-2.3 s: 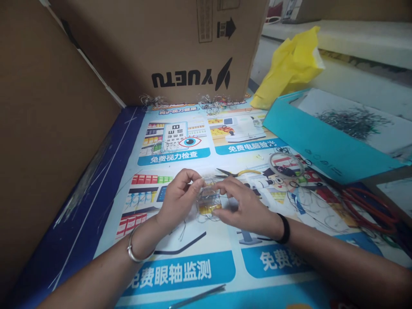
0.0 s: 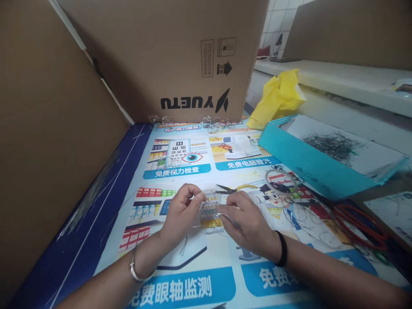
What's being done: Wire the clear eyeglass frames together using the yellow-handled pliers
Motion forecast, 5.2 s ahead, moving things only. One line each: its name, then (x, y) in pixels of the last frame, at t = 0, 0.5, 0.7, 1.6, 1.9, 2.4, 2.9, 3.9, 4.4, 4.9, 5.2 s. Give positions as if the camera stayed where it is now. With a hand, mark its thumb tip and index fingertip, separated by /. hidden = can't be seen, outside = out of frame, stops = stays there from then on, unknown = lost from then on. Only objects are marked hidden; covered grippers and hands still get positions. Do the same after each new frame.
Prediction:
right hand: (225, 217)/(217, 211) (217, 226)/(215, 219) (218, 225)/(215, 220) (218, 223)/(218, 224) (218, 223)/(218, 224) (218, 219)/(218, 221) (219, 221)/(210, 212) (223, 220)/(218, 222) (220, 219)/(209, 213) (214, 228)/(213, 218) (220, 221)/(215, 214)

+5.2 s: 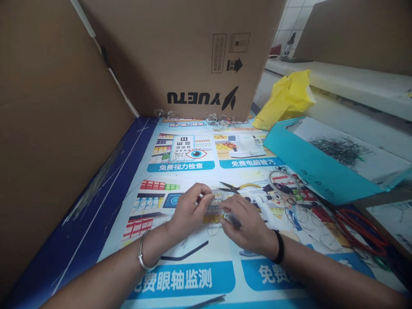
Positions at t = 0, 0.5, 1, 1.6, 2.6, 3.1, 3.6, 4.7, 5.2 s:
right hand: (224, 217)/(219, 210) (230, 210)/(225, 211) (227, 214)/(223, 213) (231, 209)/(226, 202) (232, 209)/(224, 197) (230, 209)/(220, 202) (228, 208)/(219, 204) (228, 221)/(213, 213) (215, 232)/(221, 220)

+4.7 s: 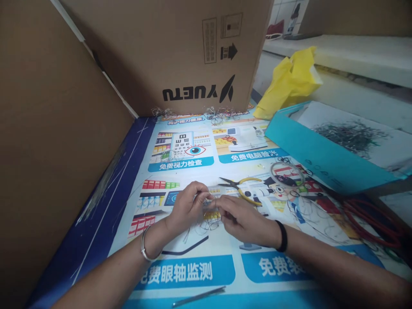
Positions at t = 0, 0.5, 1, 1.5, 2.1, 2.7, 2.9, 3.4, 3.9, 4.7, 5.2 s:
left hand: (206, 192)/(208, 194) (208, 195)/(210, 198) (207, 193)/(209, 196) (208, 193)/(209, 196) (204, 190)/(205, 193) (204, 190)/(205, 191) (203, 190)/(206, 192) (202, 194)/(207, 199) (205, 199)/(210, 203) (211, 212)/(212, 206) (208, 207)/(212, 204)
right hand: (226, 216)/(211, 210) (214, 227)/(219, 216) (217, 223)/(217, 217) (215, 227)/(220, 215) (218, 215)/(214, 203) (221, 211)/(217, 203) (222, 211)/(219, 198) (219, 213)/(214, 203) (220, 212)/(215, 209) (221, 210)/(217, 212) (219, 211)/(218, 206)

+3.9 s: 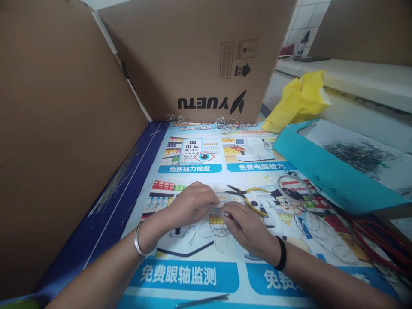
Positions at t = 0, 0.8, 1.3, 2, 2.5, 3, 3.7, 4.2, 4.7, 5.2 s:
left hand: (214, 203)/(218, 208) (219, 217)/(220, 211) (217, 211)/(220, 209) (213, 200)/(220, 199) (216, 209)/(222, 212) (216, 204)/(218, 208) (214, 198)/(216, 202) (216, 199)/(218, 202) (214, 202)/(216, 197) (216, 206)/(218, 199)
right hand: (227, 218)/(222, 214) (228, 216)/(225, 218) (227, 216)/(226, 212) (231, 213)/(225, 199) (233, 209)/(226, 205) (233, 209)/(227, 206) (229, 206)/(225, 205) (228, 205)/(225, 208) (230, 205)/(226, 207) (232, 203)/(230, 206)

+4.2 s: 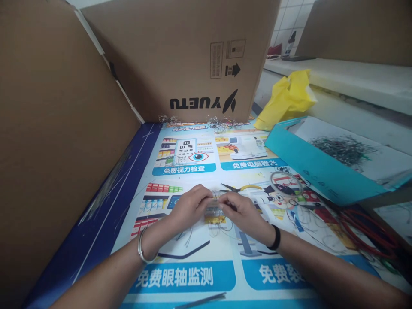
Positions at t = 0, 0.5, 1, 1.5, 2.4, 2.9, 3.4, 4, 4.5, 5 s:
right hand: (222, 204)/(220, 207) (224, 203)/(221, 206) (226, 202)/(225, 204) (223, 203)/(221, 204) (225, 212)/(225, 214) (231, 199)/(228, 195) (229, 201)/(226, 195) (230, 200)/(225, 198) stops

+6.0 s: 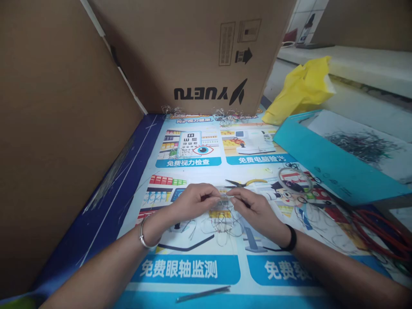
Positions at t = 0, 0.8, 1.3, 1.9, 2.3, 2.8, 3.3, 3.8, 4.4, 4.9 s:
yellow-handled pliers: (245, 185) (243, 188) (246, 189) (246, 188) (246, 190) (237, 199) (237, 197) (236, 197) (234, 199) (233, 202)
left hand: (217, 199)/(219, 203) (217, 194)/(217, 199) (215, 192)/(214, 197) (214, 192)/(214, 196) (213, 191)/(213, 196) (214, 193)/(214, 198) (216, 194)/(216, 200) (220, 198)/(221, 204) (219, 198)/(222, 203) (216, 197)/(217, 197)
right hand: (233, 199)/(228, 195) (242, 196)/(239, 189) (248, 194)/(243, 184) (250, 192)/(248, 191) (240, 194)/(245, 194) (234, 203)/(234, 198) (234, 203)/(235, 197) (235, 202)/(233, 198) (235, 204)/(231, 198) (233, 207)/(229, 201)

